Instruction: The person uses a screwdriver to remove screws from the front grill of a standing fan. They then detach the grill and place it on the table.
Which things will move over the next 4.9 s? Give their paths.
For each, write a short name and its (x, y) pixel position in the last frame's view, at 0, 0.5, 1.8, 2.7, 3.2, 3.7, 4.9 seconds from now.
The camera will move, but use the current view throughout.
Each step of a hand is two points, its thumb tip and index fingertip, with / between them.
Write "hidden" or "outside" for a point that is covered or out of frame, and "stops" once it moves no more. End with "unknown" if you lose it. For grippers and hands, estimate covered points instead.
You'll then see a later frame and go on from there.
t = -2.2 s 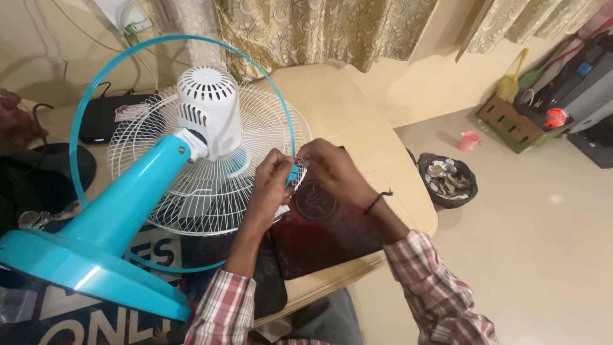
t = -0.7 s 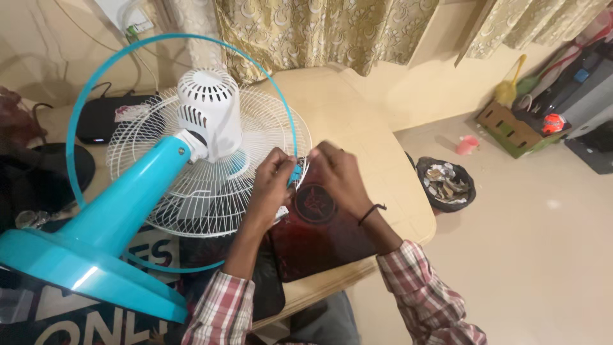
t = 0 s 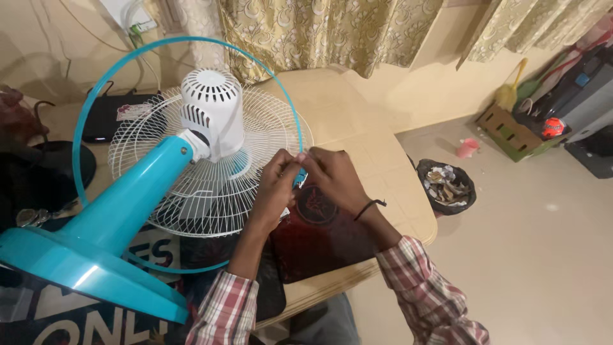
teal plastic grill ring: (188, 154) (185, 153) (196, 161) (188, 153) (191, 158) (190, 158) (199, 177)
left hand: (301, 157)/(294, 173) (298, 158)/(294, 171) (300, 158)/(297, 171) (301, 159)/(296, 171) (299, 160)/(296, 172) (299, 160)/(296, 172) (300, 185)/(290, 164)
right hand: (304, 155)/(311, 165) (314, 145)/(322, 159) (316, 166)/(309, 162) (319, 142)/(325, 158) (315, 158)/(313, 157) (302, 150)/(317, 175) (311, 166)/(307, 166)

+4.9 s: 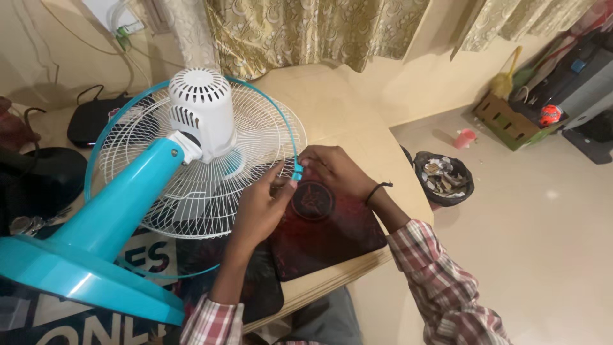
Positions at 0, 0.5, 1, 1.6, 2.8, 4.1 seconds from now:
teal plastic grill ring: (192, 176) (190, 177) (189, 169) (168, 148) (181, 169) (186, 166)
yellow screwdriver: hidden (349, 153) (347, 165) (321, 149) hidden (356, 171)
left hand: (295, 181)/(284, 160) (293, 167)/(298, 169) (293, 165)/(299, 161) (289, 164)/(291, 155) (292, 165)/(296, 161) (292, 153)/(295, 150)
right hand: (305, 162)/(301, 161) (342, 160)/(342, 136) (350, 171)/(347, 163) (303, 146)/(303, 142) (301, 159)/(298, 159) (340, 128)/(338, 121)

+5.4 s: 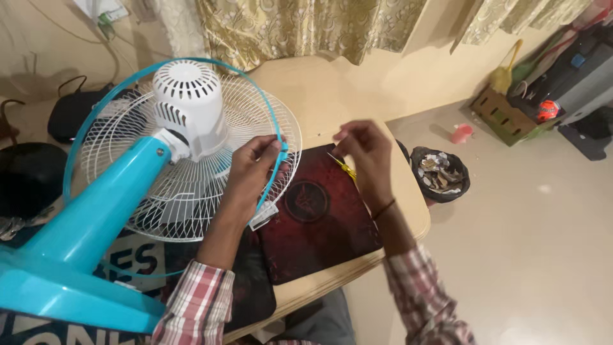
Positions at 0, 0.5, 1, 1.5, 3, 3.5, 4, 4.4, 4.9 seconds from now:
teal plastic grill ring: (174, 167) (175, 170) (166, 158) (163, 160) (150, 160) (139, 157) (133, 157) (130, 157) (149, 165)
left hand: (278, 143)/(285, 142) (278, 142)/(286, 142) (275, 145)/(281, 145) (275, 145)/(276, 141) (282, 141)/(283, 148) (279, 143)/(280, 148) (274, 142)/(275, 149) (270, 136)/(272, 143) (274, 126)/(275, 133)
right hand: (343, 136)/(343, 129) (286, 164)/(284, 138) (282, 168)/(283, 143) (283, 171)/(280, 140) (290, 163)/(291, 166) (283, 169)/(293, 170) (283, 165)/(286, 163) (281, 161)/(287, 161) (327, 138)/(331, 138)

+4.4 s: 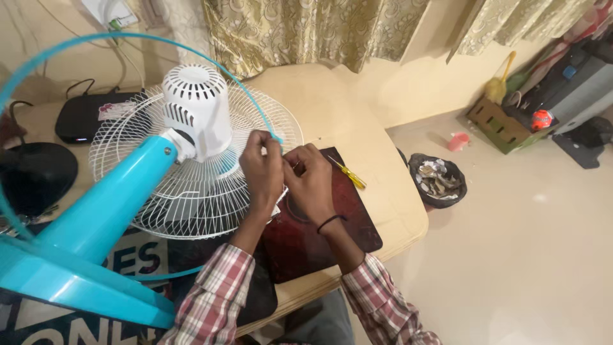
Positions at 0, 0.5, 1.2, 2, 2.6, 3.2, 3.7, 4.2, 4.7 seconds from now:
teal plastic grill ring: (136, 155) (153, 164) (159, 170) (168, 183) (166, 169) (129, 169) (184, 99) (95, 103) (102, 92)
left hand: (273, 139)/(275, 146) (276, 129)/(278, 136) (274, 127)/(275, 137) (280, 152)/(281, 160) (310, 265)/(281, 233) (239, 221)/(235, 219) (229, 184)/(232, 173) (179, 214)/(171, 197) (171, 195)/(158, 195)
right hand: (283, 162)/(288, 163) (327, 142)/(331, 142) (335, 129)/(335, 129) (284, 128)/(264, 138) (260, 97)/(246, 103) (245, 115)/(237, 102) (327, 62)/(329, 88) (249, 116)/(234, 132) (244, 102)/(228, 102)

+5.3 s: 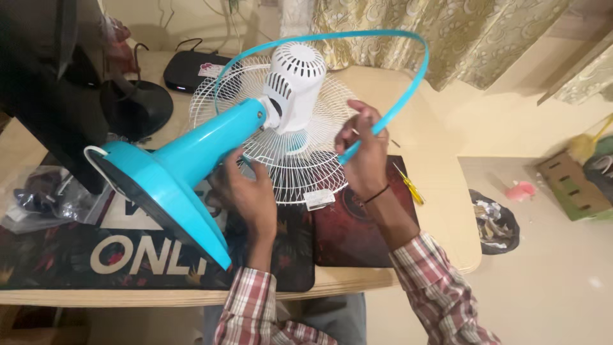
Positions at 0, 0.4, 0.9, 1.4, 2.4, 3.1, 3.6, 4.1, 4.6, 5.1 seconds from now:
teal plastic grill ring: (321, 96) (316, 80) (303, 122) (330, 63) (461, 47) (433, 43) (439, 31) (419, 52) (425, 105) (419, 129)
left hand: (255, 163)/(240, 152) (263, 166)/(253, 164) (220, 80)/(191, 76) (329, 115)/(313, 94) (293, 55)/(267, 45) (264, 40)/(256, 31) unknown
right hand: (365, 112)/(350, 105) (347, 122)/(330, 128) (382, 142)/(389, 133) (434, 111)/(426, 115) (561, 165)/(539, 169) (501, 164)/(488, 168) (438, 140)/(436, 142) (419, 149)/(427, 135) (434, 195)/(433, 192) (465, 172)/(461, 176)

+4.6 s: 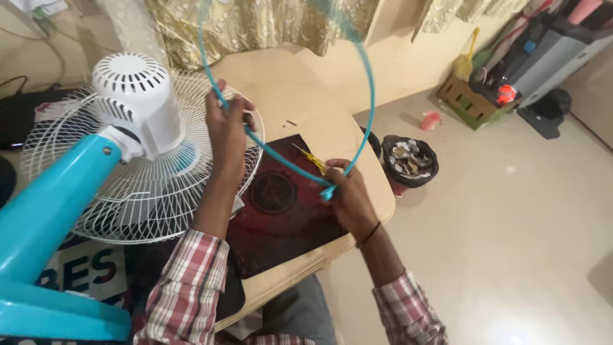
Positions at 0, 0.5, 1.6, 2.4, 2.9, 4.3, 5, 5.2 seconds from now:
teal plastic grill ring: (286, 81) (298, 105) (333, 105) (304, 104) (300, 116) (318, 124) (317, 132) (318, 132)
left hand: (238, 97)/(227, 83) (279, 131)/(255, 121) (296, 133)/(272, 118) (310, 168)/(297, 154) (283, 180)/(278, 175) (304, 204)/(302, 189) (288, 186)/(285, 181) (285, 186)/(279, 184)
right hand: (328, 168)/(328, 164) (356, 132)/(354, 137) (344, 151)/(365, 136) (310, 158)/(334, 149) (340, 145)/(349, 134) (330, 173)/(330, 171) (310, 195)/(323, 194) (316, 180)/(328, 174)

